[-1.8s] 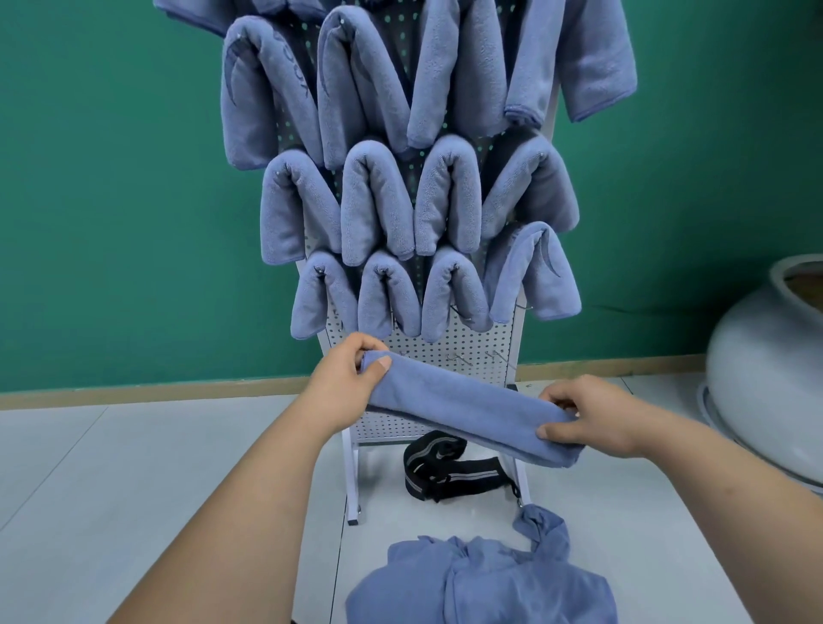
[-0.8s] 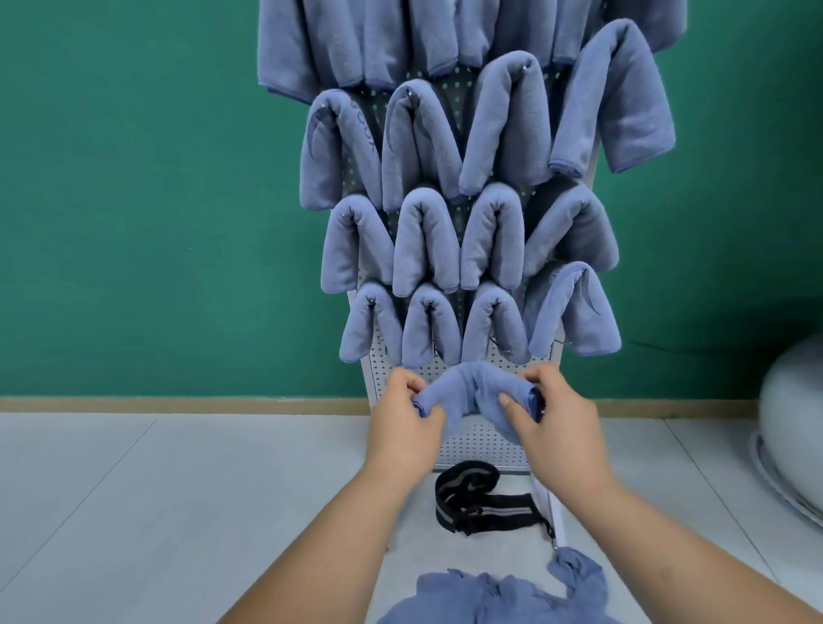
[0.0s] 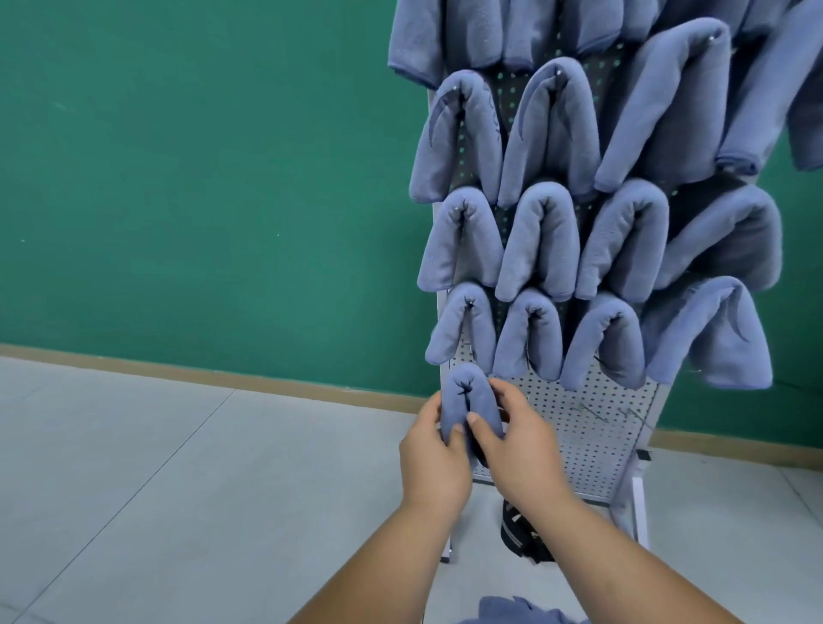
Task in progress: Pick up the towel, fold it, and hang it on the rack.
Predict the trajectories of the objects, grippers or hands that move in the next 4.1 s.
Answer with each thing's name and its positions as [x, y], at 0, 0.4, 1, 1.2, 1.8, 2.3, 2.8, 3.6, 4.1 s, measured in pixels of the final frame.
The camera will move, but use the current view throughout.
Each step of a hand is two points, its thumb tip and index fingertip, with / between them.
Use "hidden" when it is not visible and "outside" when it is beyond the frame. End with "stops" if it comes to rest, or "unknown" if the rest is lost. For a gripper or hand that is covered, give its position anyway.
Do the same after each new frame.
blue towel: [467, 392] [478, 337] [471, 345] [464, 357] [471, 372] [478, 380] stops
left hand: [454, 426]/[464, 397] [441, 378]/[449, 341] [443, 372]/[458, 349] [444, 382]/[457, 379] [453, 418]/[454, 409] [508, 607]/[509, 567] outside outside [575, 491]/[559, 491]
right hand: [474, 413]/[480, 382] [511, 354]/[504, 327] [502, 358]/[499, 356] [492, 377]/[483, 379] [481, 424]/[497, 385] [571, 607]/[561, 558] outside outside [653, 506]/[672, 514]

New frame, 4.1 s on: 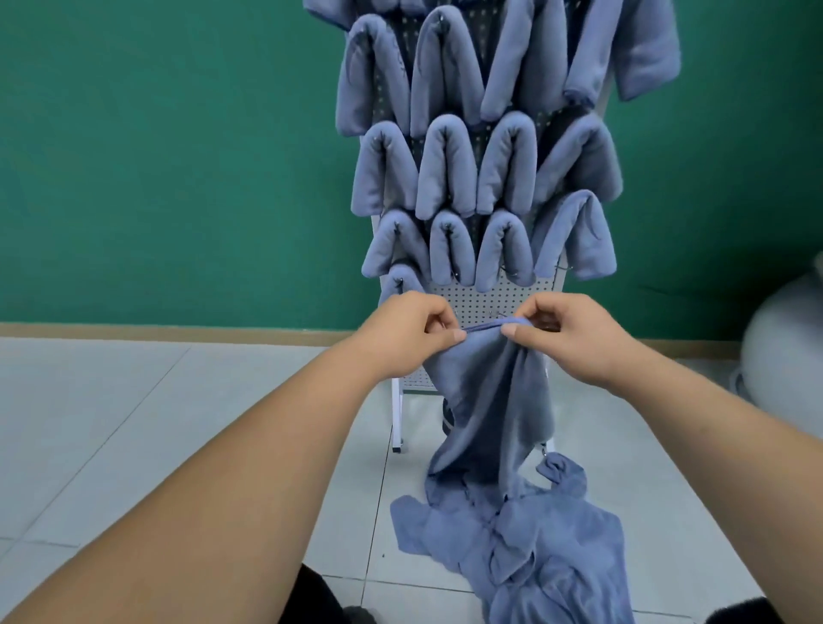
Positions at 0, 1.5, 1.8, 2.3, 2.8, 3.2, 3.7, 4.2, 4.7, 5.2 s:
blue towel: [489, 412] [493, 404] [500, 380] [515, 390] [493, 390] [509, 391] [487, 370] [499, 381] [489, 396] [513, 383]
left hand: [462, 334]/[451, 336] [442, 308]/[440, 315] [386, 304]/[386, 312] [495, 317]/[502, 316] [454, 311]/[453, 314] [482, 324]/[483, 328] [410, 305]/[417, 310] [450, 316]/[454, 303] [492, 317]/[497, 300] [499, 316]/[496, 300]
right hand: [505, 332]/[517, 336] [520, 328]/[531, 341] [564, 326]/[573, 338] [508, 312]/[512, 321] [522, 330]/[529, 338] [498, 327]/[504, 333] [557, 328]/[562, 332] [528, 331]/[507, 313] [502, 319]/[517, 324] [509, 321]/[506, 320]

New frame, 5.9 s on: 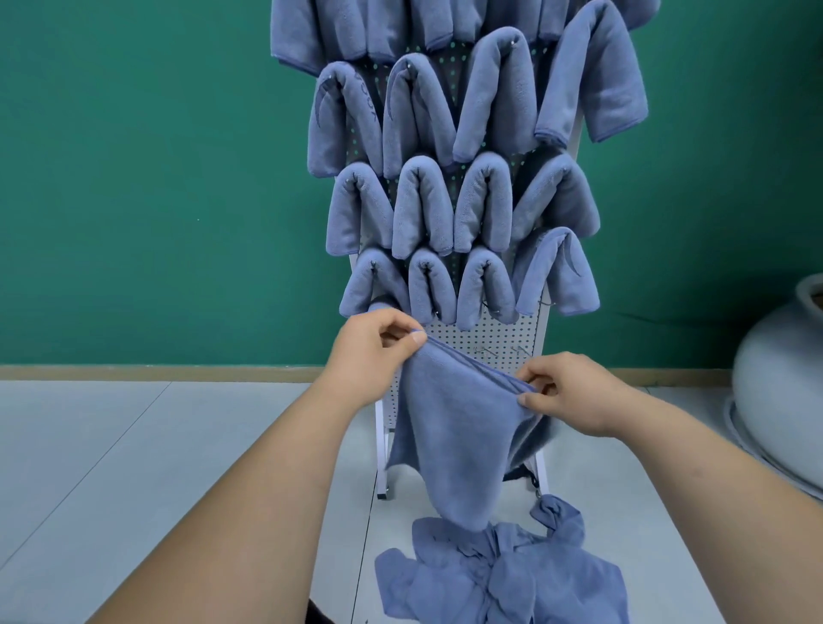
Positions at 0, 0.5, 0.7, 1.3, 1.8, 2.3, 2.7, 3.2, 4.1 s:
blue towel: [463, 425] [447, 404] [467, 410] [463, 397] [486, 374] [489, 403] [483, 421] [497, 424] [413, 404]
left hand: [419, 337]/[417, 336] [361, 332]/[362, 333] [363, 349]/[362, 350] [364, 326]/[365, 327] [371, 301]/[379, 307] [468, 341]/[464, 340] [478, 344]/[484, 340] [442, 364]/[452, 353] [414, 352]/[418, 349]
right hand: [521, 399]/[524, 397] [544, 369]/[555, 369] [553, 345]/[557, 350] [564, 339]/[568, 337] [587, 291]/[581, 304] [506, 335]/[505, 330] [492, 347]/[486, 336] [503, 346]/[494, 338] [551, 369]/[536, 369]

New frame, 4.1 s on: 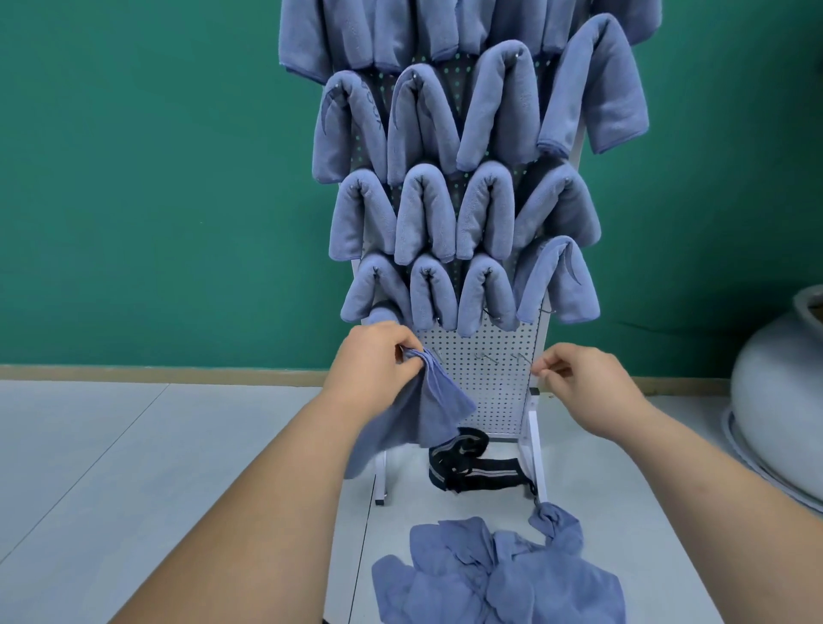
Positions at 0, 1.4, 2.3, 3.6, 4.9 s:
blue towel: [414, 409] [473, 443] [467, 454] [460, 366] [481, 387]
left hand: [415, 358]/[420, 355] [434, 387]/[429, 378] [416, 398]/[425, 383] [352, 337]/[356, 351] [397, 373]/[393, 379]
right hand: [551, 377]/[536, 377] [511, 393]/[514, 385] [487, 398]/[494, 399] [545, 356]/[542, 360] [570, 389]/[563, 388]

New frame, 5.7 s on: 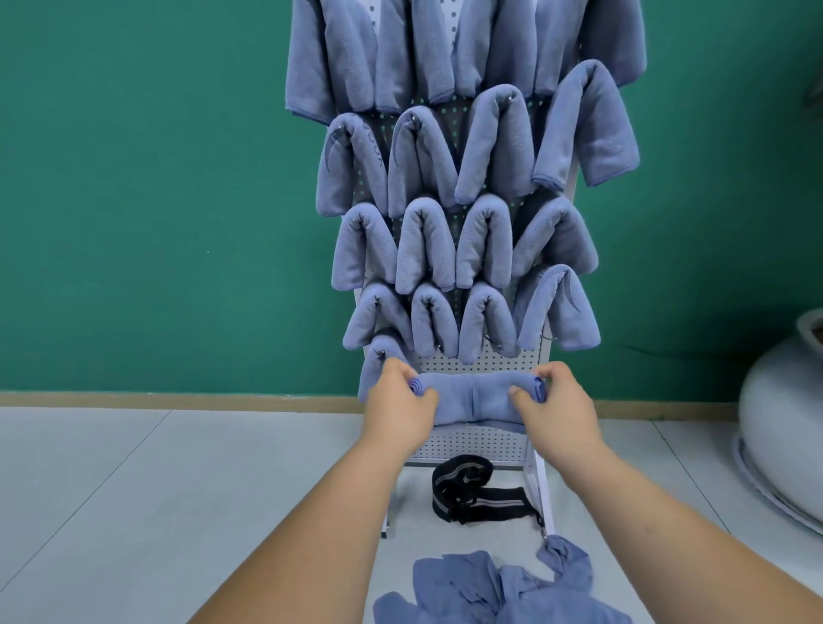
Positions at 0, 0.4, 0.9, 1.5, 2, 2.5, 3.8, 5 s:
blue towel: [476, 398] [460, 399] [430, 362] [439, 323] [434, 334] [435, 346] [438, 358] [438, 358]
blue towel: hidden hidden hidden hidden hidden hidden outside [498, 525]
left hand: [420, 390]/[414, 384] [447, 397]/[445, 396] [427, 389]/[427, 366] [431, 356]/[442, 329] [420, 358]/[431, 359] [424, 361]/[429, 361] outside/[465, 601] [492, 428]/[498, 406]
right hand: [518, 391]/[528, 381] [479, 394]/[482, 377] [445, 382]/[441, 360] [466, 346]/[456, 329] [456, 350]/[451, 350] [456, 357]/[453, 365] outside [500, 457]/[515, 464]

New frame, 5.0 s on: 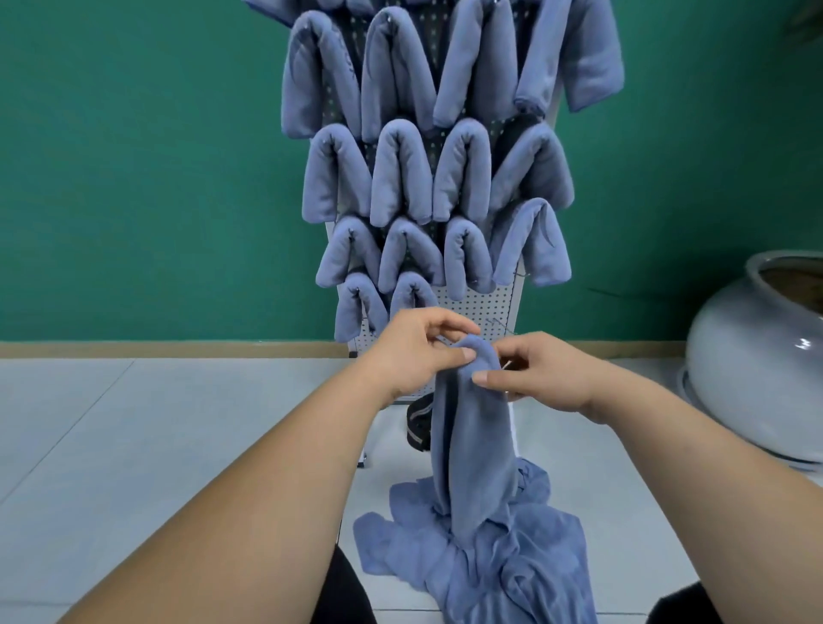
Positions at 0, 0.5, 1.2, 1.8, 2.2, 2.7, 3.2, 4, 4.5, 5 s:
blue towel: [472, 437] [478, 415] [470, 409] [471, 374] [466, 381] [449, 419] [459, 378] [449, 398] [454, 363] [480, 396]
left hand: [468, 352]/[474, 331] [459, 345]/[448, 346] [440, 323]/[441, 319] [374, 296]/[375, 306] [389, 323]/[386, 337] [470, 330]/[468, 337] [446, 312]/[446, 318] [460, 321]/[459, 326] [386, 284]/[386, 299] [422, 311]/[422, 307]
right hand: [475, 377]/[488, 384] [485, 337]/[495, 337] [467, 327]/[468, 329] [548, 331]/[552, 344] [540, 334]/[516, 334] [487, 339]/[485, 336] [489, 358]/[486, 340] [476, 343]/[486, 347] [542, 342]/[532, 346] [498, 314]/[493, 310]

